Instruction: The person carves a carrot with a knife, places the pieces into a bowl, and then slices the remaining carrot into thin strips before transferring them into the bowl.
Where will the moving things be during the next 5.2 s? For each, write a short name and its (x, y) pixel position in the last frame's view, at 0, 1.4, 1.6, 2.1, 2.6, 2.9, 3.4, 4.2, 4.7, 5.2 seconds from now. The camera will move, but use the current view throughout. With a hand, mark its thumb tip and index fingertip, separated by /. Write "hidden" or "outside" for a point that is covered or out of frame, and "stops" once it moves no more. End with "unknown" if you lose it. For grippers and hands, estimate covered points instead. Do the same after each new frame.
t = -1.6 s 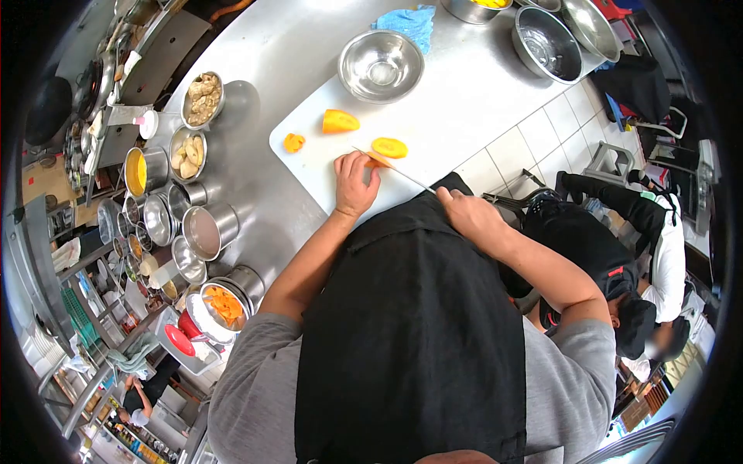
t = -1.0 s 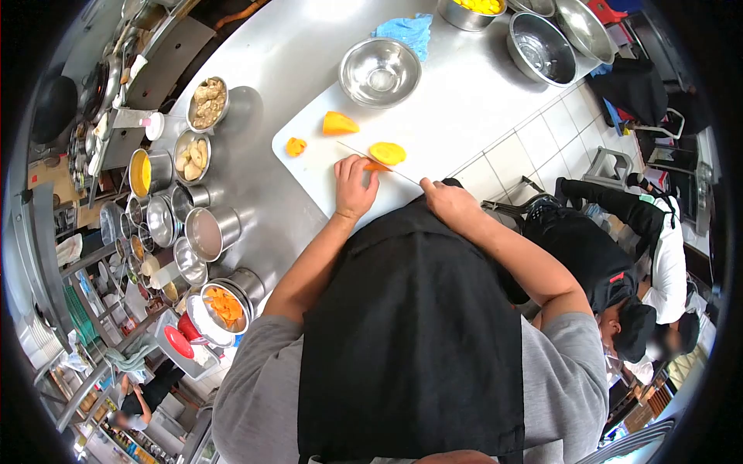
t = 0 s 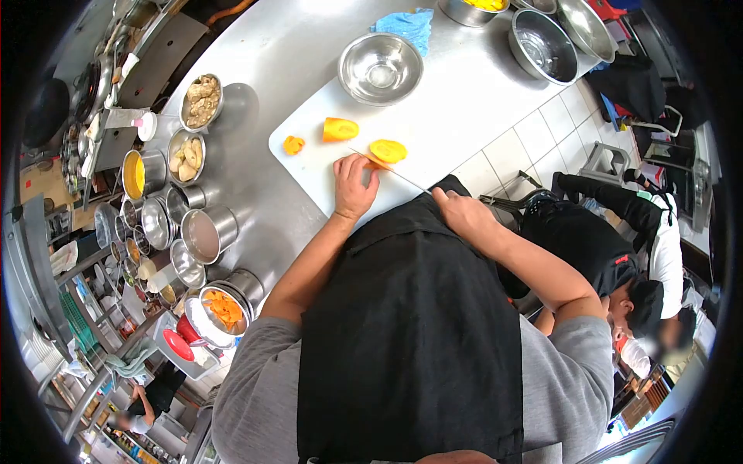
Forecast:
kitchen knife: (409, 181) (388, 170) (392, 169) (410, 183) (384, 167) (399, 176) (407, 179) (392, 168) (388, 168) (403, 172)
right hand: (446, 207)/(444, 200) (425, 192)/(422, 185) (428, 193)/(425, 186) (452, 207)/(449, 201) (421, 189)/(419, 182) (437, 201)/(435, 193) (451, 203)/(447, 195) (431, 193)/(430, 184) (424, 193)/(424, 186) (441, 196)/(440, 189)

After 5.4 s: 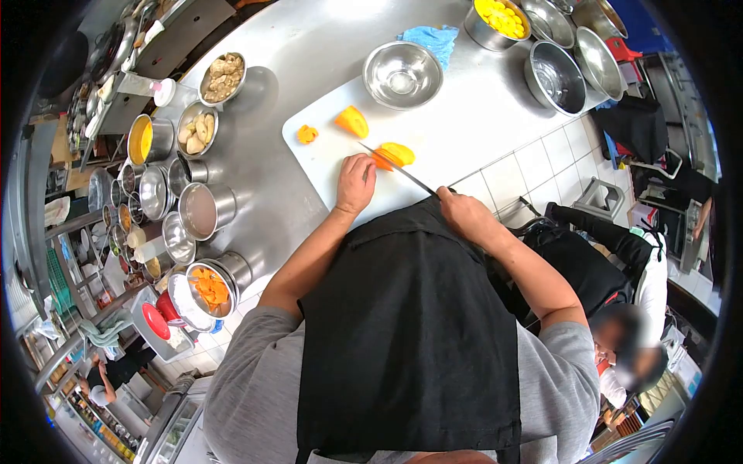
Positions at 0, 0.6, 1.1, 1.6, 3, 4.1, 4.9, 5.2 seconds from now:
kitchen knife: (413, 179) (409, 180) (390, 168) (405, 179) (392, 168) (433, 162) (419, 176) (419, 176)
right hand: (447, 206)/(446, 199) (445, 209)/(442, 202) (421, 196)/(420, 189) (439, 207)/(440, 201) (419, 191)/(421, 184) (456, 193)/(460, 189) (439, 212)/(442, 201) (441, 212)/(443, 198)

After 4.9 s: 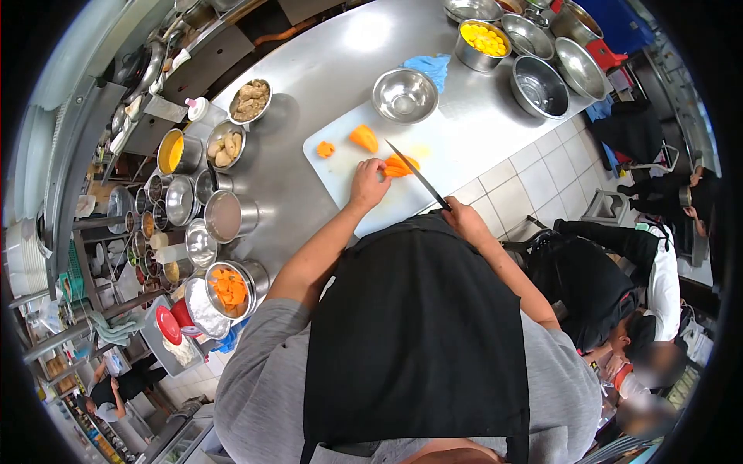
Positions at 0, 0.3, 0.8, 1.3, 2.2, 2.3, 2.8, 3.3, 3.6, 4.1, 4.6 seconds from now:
kitchen knife: (424, 182) (424, 182) (404, 185) (388, 187) (386, 188) (386, 187) (382, 187) (381, 187) (393, 192) (391, 193) (377, 187)
left hand: (389, 179)/(383, 168) (390, 180)/(385, 169) (371, 197)/(368, 188) stops
right hand: (444, 214)/(446, 204) (446, 214)/(447, 202) (428, 208)/(426, 197) (418, 210)/(413, 196) (421, 208)/(419, 201) (420, 205)/(418, 199) (417, 205)/(414, 199) (416, 204)/(413, 199) (425, 209)/(423, 203) (425, 210)/(422, 204) (409, 203)/(409, 199)

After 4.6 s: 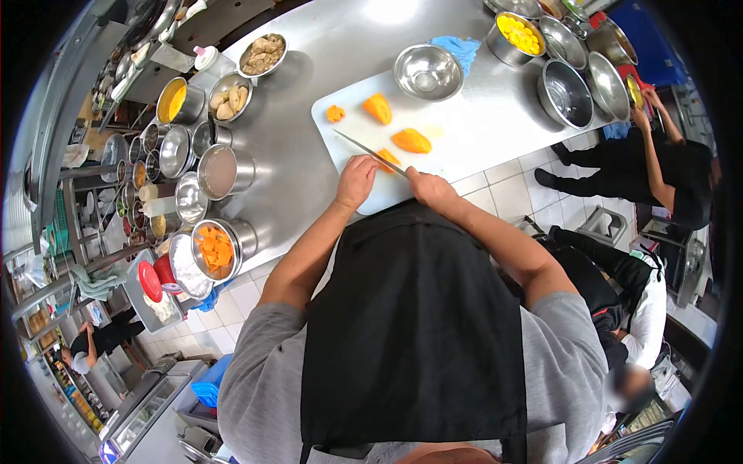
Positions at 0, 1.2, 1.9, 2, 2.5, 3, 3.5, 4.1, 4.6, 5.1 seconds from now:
kitchen knife: (384, 161) (387, 164) (391, 170) (390, 171) (386, 162) (408, 151) (450, 92) (446, 170) (424, 182) (438, 161)
bunch of carrot strips: (387, 161) (387, 160) (387, 160) (387, 161) (387, 158) (398, 145) (436, 71) (430, 79) stops
left hand: (376, 168)/(376, 164) (374, 168)/(373, 165) (373, 168)/(373, 165) (373, 168)/(372, 165) (376, 167)/(376, 164) (386, 182)/(386, 160) (429, 109)/(448, 78) (378, 159)/(357, 131) (390, 164)/(376, 143) (410, 129)/(397, 113)
right hand: (414, 183)/(416, 179) (416, 189)/(417, 183) (423, 192)/(422, 187) (423, 192)/(422, 187) (413, 189)/(416, 182) (435, 182)/(434, 167) (472, 121)/(470, 110) (473, 202)/(472, 192) (445, 199)/(442, 196) (454, 181)/(450, 176)

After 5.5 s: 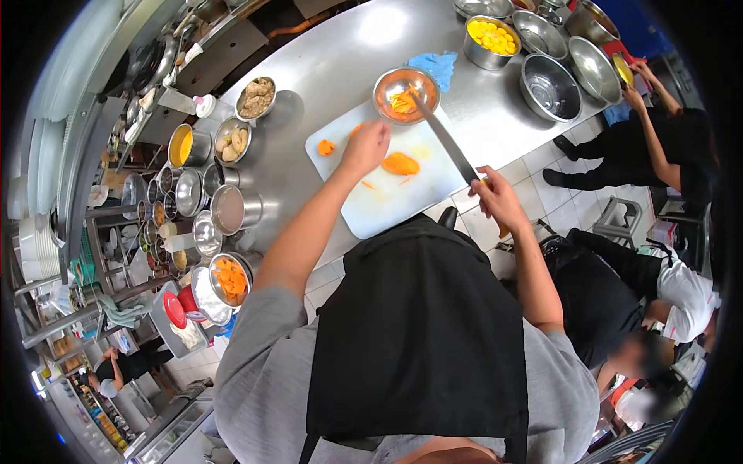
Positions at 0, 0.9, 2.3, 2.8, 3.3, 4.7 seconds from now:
kitchen knife: (453, 151) (447, 182) (439, 188) (446, 192) (436, 183) (388, 183)
small carved carrot piece: (326, 147) (326, 147) (129, 5) (128, 3) hidden hidden
left hand: (385, 141)/(386, 132) (401, 114)/(400, 109) outside/(106, 13) (394, 173)/(394, 157) (388, 169)/(386, 156) (370, 190)/(366, 179)
right hand: (473, 182)/(472, 174) (469, 210)/(468, 206) (461, 218)/(463, 209) (466, 223)/(469, 213) (455, 212)/(459, 204) (417, 203)/(414, 190)

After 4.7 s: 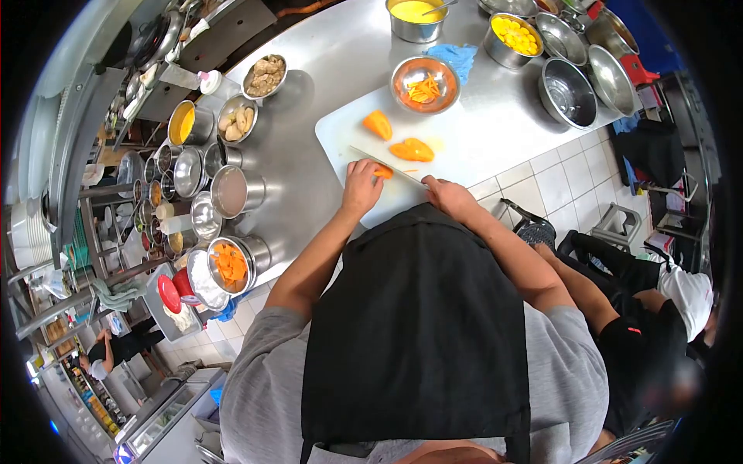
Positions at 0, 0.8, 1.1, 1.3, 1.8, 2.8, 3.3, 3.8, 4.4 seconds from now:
kitchen knife: (401, 173) (397, 176) (403, 181) (389, 171) (375, 169) (376, 171) (374, 171) (387, 160) (390, 173)
thin carrot slices: (382, 172) (382, 171) (381, 171) (381, 170) (378, 170) (378, 173) (376, 175) (370, 170) (400, 142)
left hand: (381, 179)/(377, 168) (382, 179)/(377, 168) (380, 179)/(376, 169) (380, 180)/(376, 170) (376, 179)/(375, 172) (374, 178)/(374, 175) (372, 180)/(372, 176) (378, 166)/(378, 160) (396, 147)/(401, 143)
right hand: (428, 196)/(426, 183) (425, 198)/(430, 192) (428, 202)/(433, 197) (416, 193)/(421, 187) (406, 188)/(408, 181) (402, 192)/(407, 186) (400, 193)/(406, 186) (408, 188)/(416, 181) (408, 197)/(415, 188)

